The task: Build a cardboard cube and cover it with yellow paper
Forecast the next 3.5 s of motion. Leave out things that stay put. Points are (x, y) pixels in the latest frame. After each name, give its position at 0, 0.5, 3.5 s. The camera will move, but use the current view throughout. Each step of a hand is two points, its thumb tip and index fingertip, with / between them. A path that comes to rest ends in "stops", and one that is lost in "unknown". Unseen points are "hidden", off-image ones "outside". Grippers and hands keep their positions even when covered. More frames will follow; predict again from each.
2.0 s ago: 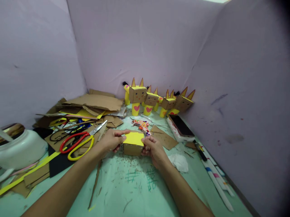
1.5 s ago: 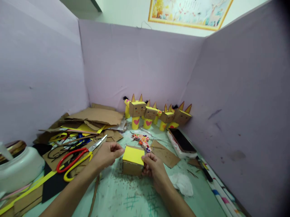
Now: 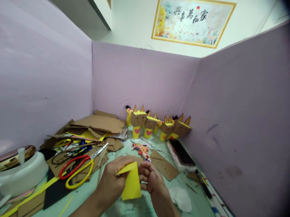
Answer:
yellow paper sheet: (131, 182) (135, 182) (146, 177)
left hand: (131, 167)/(137, 166) (135, 160)/(135, 169) unknown
right hand: (147, 172)/(141, 167) (136, 184)/(137, 173) (149, 179)/(145, 157)

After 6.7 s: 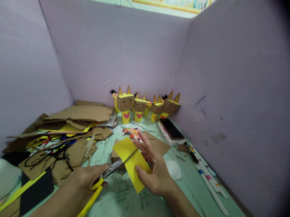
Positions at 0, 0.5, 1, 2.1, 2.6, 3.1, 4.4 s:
yellow paper sheet: (135, 168) (137, 167) (130, 165) (98, 170) (117, 141) (104, 146) (104, 146)
red and yellow scissors: hidden (93, 172) (77, 161) (70, 164) stops
small yellow paper offcut: hidden (112, 152) (85, 141) stops
right hand: (137, 169)/(139, 133) (137, 164)/(143, 130) (131, 163)/(142, 132) (133, 162)/(135, 141) (134, 137)/(138, 150) (125, 164)/(132, 136) (134, 155)/(133, 154)

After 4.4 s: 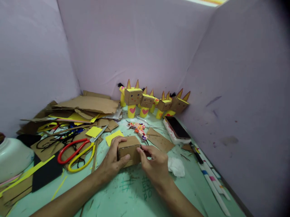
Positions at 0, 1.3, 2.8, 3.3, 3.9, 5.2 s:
small cardboard cube: (129, 151) (120, 160) (128, 149) stops
left hand: (130, 154)/(126, 141) (122, 155)/(126, 141) (127, 152)/(121, 133) (119, 137)/(119, 131) (109, 135)/(119, 139) (124, 137)/(124, 132)
right hand: (140, 148)/(139, 148) (141, 162)/(138, 165) (134, 163)/(135, 138) (132, 169)/(136, 138) (129, 162)/(136, 135) (130, 148)/(133, 131)

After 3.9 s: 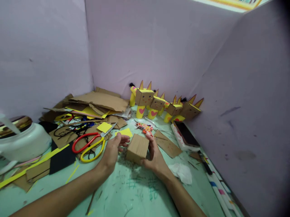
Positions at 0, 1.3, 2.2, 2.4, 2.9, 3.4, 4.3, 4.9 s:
small cardboard cube: (138, 149) (137, 149) (138, 146) (138, 146) (138, 147) (138, 148) (138, 146) (145, 138)
left hand: (122, 131)/(129, 137) (135, 136)/(134, 131) (137, 158)/(140, 137) (136, 159)/(139, 137) (137, 159)/(140, 138) (137, 160)/(140, 138) (138, 156)/(138, 135) (137, 145)/(133, 129)
right hand: (138, 161)/(146, 135) (140, 147)/(143, 131) (135, 160)/(140, 136) (136, 161)/(140, 137) (137, 162)/(139, 139) (137, 162)/(140, 140) (136, 158)/(143, 135) (137, 148)/(155, 132)

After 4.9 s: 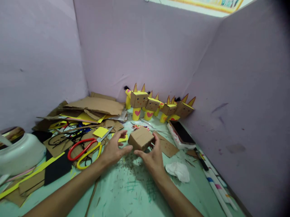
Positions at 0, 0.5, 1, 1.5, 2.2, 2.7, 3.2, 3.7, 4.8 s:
small cardboard cube: (141, 140) (128, 145) (135, 149) (135, 149) (134, 152) (136, 151) (136, 150) (136, 149) (137, 148)
right hand: (133, 150)/(151, 133) (133, 155)/(138, 139) (129, 165)/(140, 133) (134, 167)/(140, 135) (148, 137)/(140, 132) (156, 134)/(146, 128) (151, 146)/(147, 128) (135, 163)/(139, 134) (135, 162)/(139, 133)

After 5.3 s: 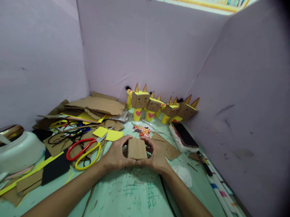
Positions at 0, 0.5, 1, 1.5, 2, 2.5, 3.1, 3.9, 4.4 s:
small cardboard cube: (137, 149) (137, 149) (137, 152) (143, 146) (137, 148) (134, 146) (138, 150) (138, 152) (138, 153)
left hand: (139, 162)/(135, 138) (138, 161)/(133, 136) (134, 169)/(136, 139) (126, 140)/(128, 130) (133, 155)/(132, 135) (132, 151)/(132, 136) (136, 169)/(129, 133) (134, 167)/(134, 135) (129, 165)/(134, 136)
right hand: (135, 165)/(139, 139) (136, 162)/(139, 136) (136, 167)/(140, 136) (150, 138)/(144, 136) (135, 154)/(137, 140) (135, 157)/(135, 139) (136, 165)/(141, 135) (139, 166)/(141, 135) (136, 166)/(140, 137)

